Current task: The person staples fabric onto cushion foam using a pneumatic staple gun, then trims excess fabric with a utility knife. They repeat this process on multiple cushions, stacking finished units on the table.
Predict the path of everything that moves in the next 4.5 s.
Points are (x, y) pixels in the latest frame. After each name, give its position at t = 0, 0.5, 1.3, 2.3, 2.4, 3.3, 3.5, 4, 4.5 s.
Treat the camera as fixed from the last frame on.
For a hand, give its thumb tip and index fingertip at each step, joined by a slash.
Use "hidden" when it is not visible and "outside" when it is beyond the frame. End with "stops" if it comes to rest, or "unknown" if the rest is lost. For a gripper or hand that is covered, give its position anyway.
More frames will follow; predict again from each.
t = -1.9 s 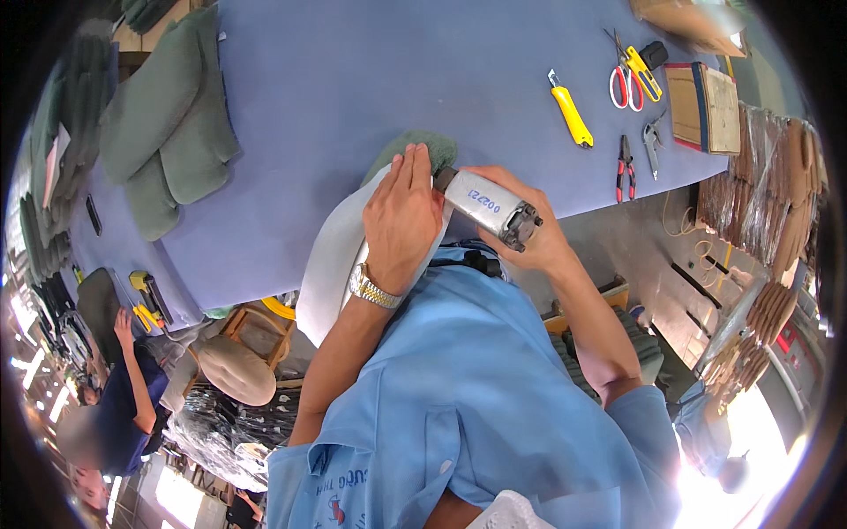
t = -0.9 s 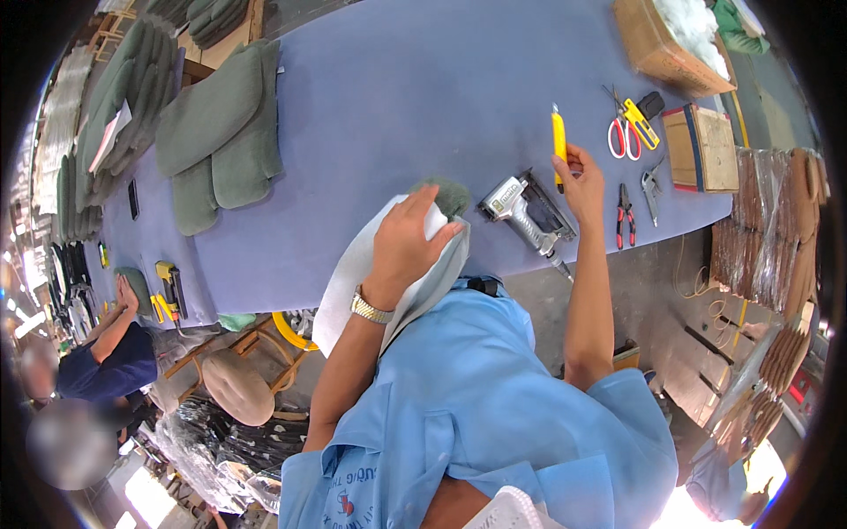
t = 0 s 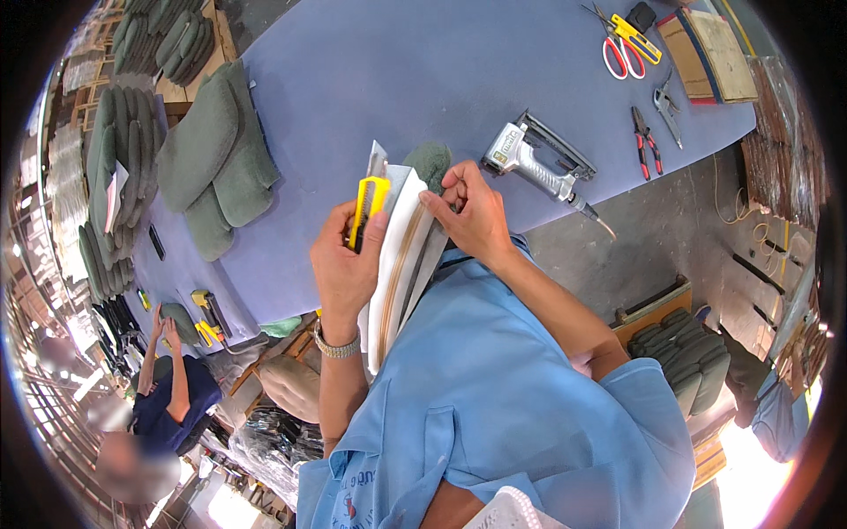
green fabric-covered foam cushion: (402, 251) (393, 249) (394, 257) (384, 242) (384, 243) (371, 235) (366, 240) (381, 248) (372, 303)
yellow utility knife: (369, 201) (373, 187) (374, 206) (404, 203) (405, 200) (410, 218) (405, 222) (392, 234) (383, 231)
left hand: (376, 213)/(365, 207) (379, 205)/(357, 173) (387, 210)/(374, 195) (407, 219)/(393, 196) (409, 217)/(394, 196) (414, 235)/(399, 209) (412, 237)/(396, 210) (398, 243)/(384, 217) (395, 220)/(395, 201)
right hand: (426, 196)/(446, 190) (412, 191)/(431, 180) (430, 207)/(441, 203) (429, 190)/(436, 194) (428, 189)/(436, 194) (437, 191)/(443, 196) (445, 192)/(450, 197) (528, 138)/(535, 141) (422, 212)/(418, 203)

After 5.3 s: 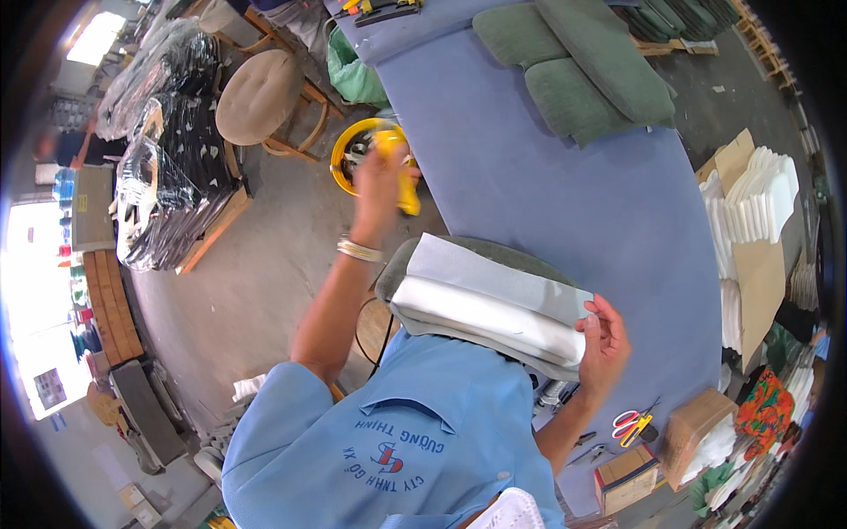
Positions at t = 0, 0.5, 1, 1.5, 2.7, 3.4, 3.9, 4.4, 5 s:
green fabric-covered foam cushion: (483, 302) (545, 334) (478, 295) (561, 251) (565, 247) (591, 280) (597, 284) (591, 290) (599, 289)
yellow utility knife: (398, 172) (635, 373) (599, 389) stops
left hand: (407, 151)/(412, 152) (592, 285)/(606, 247) (394, 237)/(397, 230) (490, 229)/(472, 201) (502, 216)/(510, 226) (531, 271)/(529, 241) (533, 296)/(552, 294) (531, 311)/(544, 292) (543, 302)/(553, 263)
right hand: (586, 319)/(597, 296) (620, 370)/(618, 368) (603, 346)/(597, 337) (636, 296)/(635, 290) (539, 278)/(514, 304) (576, 267)/(558, 305) (568, 282)/(549, 318) (560, 302)/(542, 330) (569, 295)/(550, 323)

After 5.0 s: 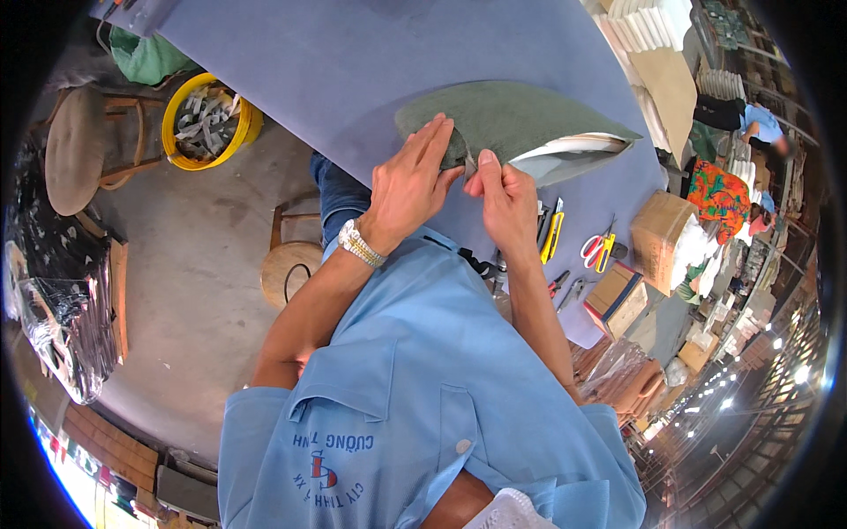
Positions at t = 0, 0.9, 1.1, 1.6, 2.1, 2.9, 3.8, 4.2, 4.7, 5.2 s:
green fabric-covered foam cushion: (516, 132) (531, 90) (522, 98) (525, 103) (526, 102) (532, 103) (531, 108) (536, 103) (534, 107) (538, 110)
left hand: (454, 171)/(447, 123) (439, 145)/(440, 101) (439, 152)/(428, 113) (450, 157)/(441, 128) (443, 158)/(442, 118) (450, 160)/(446, 135) (449, 161)/(440, 136) (443, 158)/(450, 136) (444, 167)/(448, 147) (443, 164)/(441, 112)
right hand: (484, 151)/(474, 192) (457, 122)/(459, 156) (464, 132)/(464, 166) (471, 141)/(469, 175) (466, 138)/(467, 173) (475, 128)/(463, 169) (472, 140)/(466, 177) (479, 129)/(461, 169) (468, 139)/(460, 178) (465, 153)/(464, 182)

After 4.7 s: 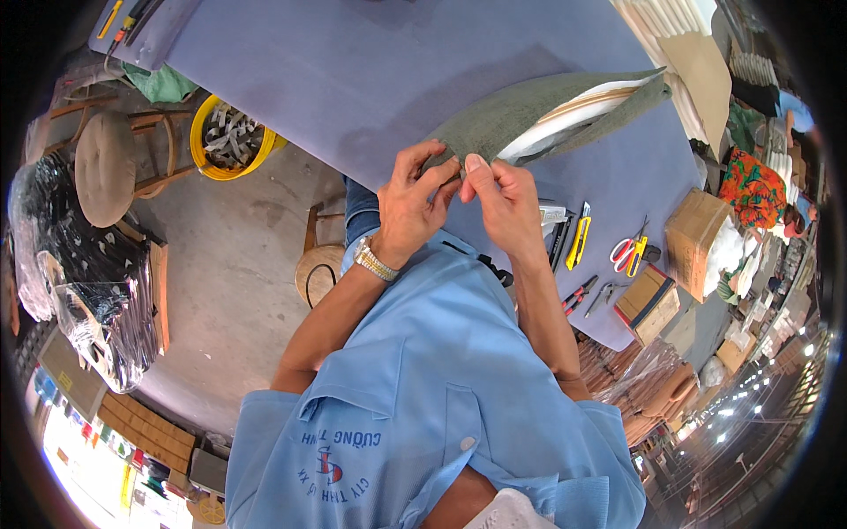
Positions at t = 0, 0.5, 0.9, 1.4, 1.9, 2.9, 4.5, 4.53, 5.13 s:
green fabric-covered foam cushion: (543, 116) (548, 119) (530, 116) (524, 128) (537, 114) (546, 136) (544, 143) (544, 141) (542, 135)
silver pneumatic staple gun: (555, 227) (555, 227) (555, 227) (555, 227) (555, 227) (542, 227) (511, 241) (510, 238) (495, 235)
left hand: (454, 182)/(454, 164) (453, 180)/(444, 129) (449, 179)/(451, 141) (456, 212)/(441, 143) (459, 175)/(441, 125) (474, 188)/(453, 135) (457, 206)/(462, 144) (456, 206)/(462, 143) (445, 206)/(462, 140)
right hand: (470, 158)/(467, 197) (470, 172)/(472, 201) (462, 176)/(463, 197) (484, 195)/(480, 220) (461, 167)/(457, 188) (529, 245)/(558, 232) (492, 270)/(499, 236) (491, 270)/(498, 234) (476, 254)/(484, 225)

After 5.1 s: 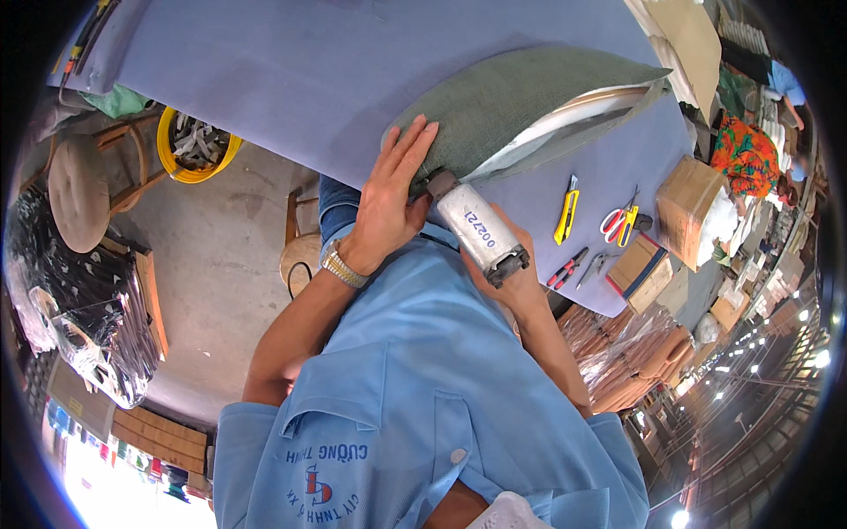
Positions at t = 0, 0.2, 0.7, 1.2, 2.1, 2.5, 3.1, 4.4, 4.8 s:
green fabric-covered foam cushion: (524, 112) (528, 104) (532, 97) (532, 102) (525, 133) (509, 123) (506, 122) (457, 182) (493, 178)
silver pneumatic staple gun: (476, 229) (471, 213) (480, 197) (471, 203) (543, 213) (529, 216) stops
left hand: (422, 195)/(434, 125) (418, 178)/(425, 109) (423, 156)/(425, 95) (403, 171)/(432, 105) (441, 203)/(439, 135) (388, 181)/(419, 122) (378, 186)/(413, 130) (374, 177)/(380, 141) (506, 206)/(525, 152)
right hand: (458, 246)/(465, 214) (458, 240)/(460, 198) (452, 222)/(461, 194) (449, 231)/(458, 188) (528, 213)/(548, 198) (600, 180)/(607, 169) (600, 133)/(594, 143) (527, 201)/(521, 200) (531, 196)/(523, 195)

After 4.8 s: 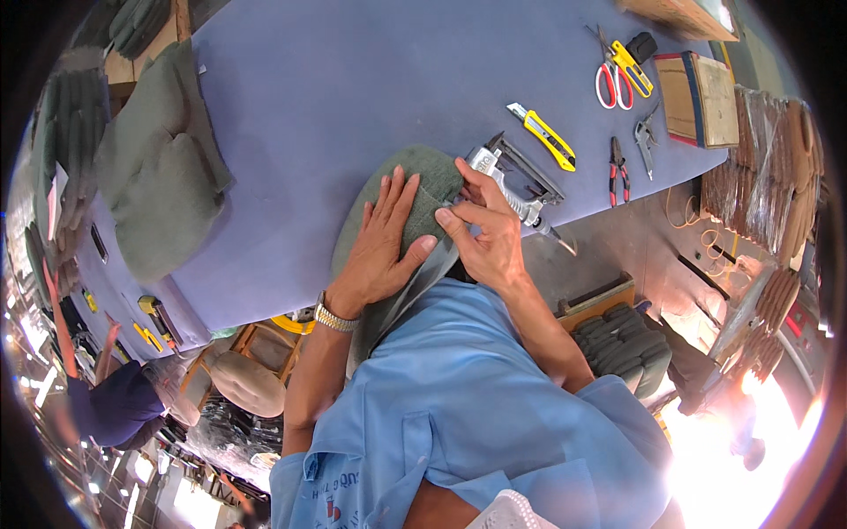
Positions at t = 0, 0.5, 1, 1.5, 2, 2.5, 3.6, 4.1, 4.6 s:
green fabric-covered foam cushion: (394, 238) (389, 229) (388, 242) (388, 241) (383, 241) (379, 241) (371, 237) (383, 250) (380, 235)
silver pneumatic staple gun: (516, 183) (516, 183) (516, 183) (504, 180) (502, 179) (486, 235) (485, 233) (477, 224) (483, 240)
left hand: (431, 240)/(411, 177) (413, 244)/(414, 179) (421, 201)/(399, 149) (428, 204)/(399, 153) (431, 200)/(402, 150) (419, 214)/(407, 152) (436, 211)/(419, 149) (426, 218)/(401, 162) (422, 223)/(392, 169)
right hand: (438, 215)/(442, 212) (433, 208)/(432, 210) (427, 204)/(417, 203) (478, 199)/(481, 178) (497, 205)/(512, 156) (503, 256)/(470, 193) (466, 250)/(458, 189) (470, 243)/(462, 190) (468, 253)/(464, 199)

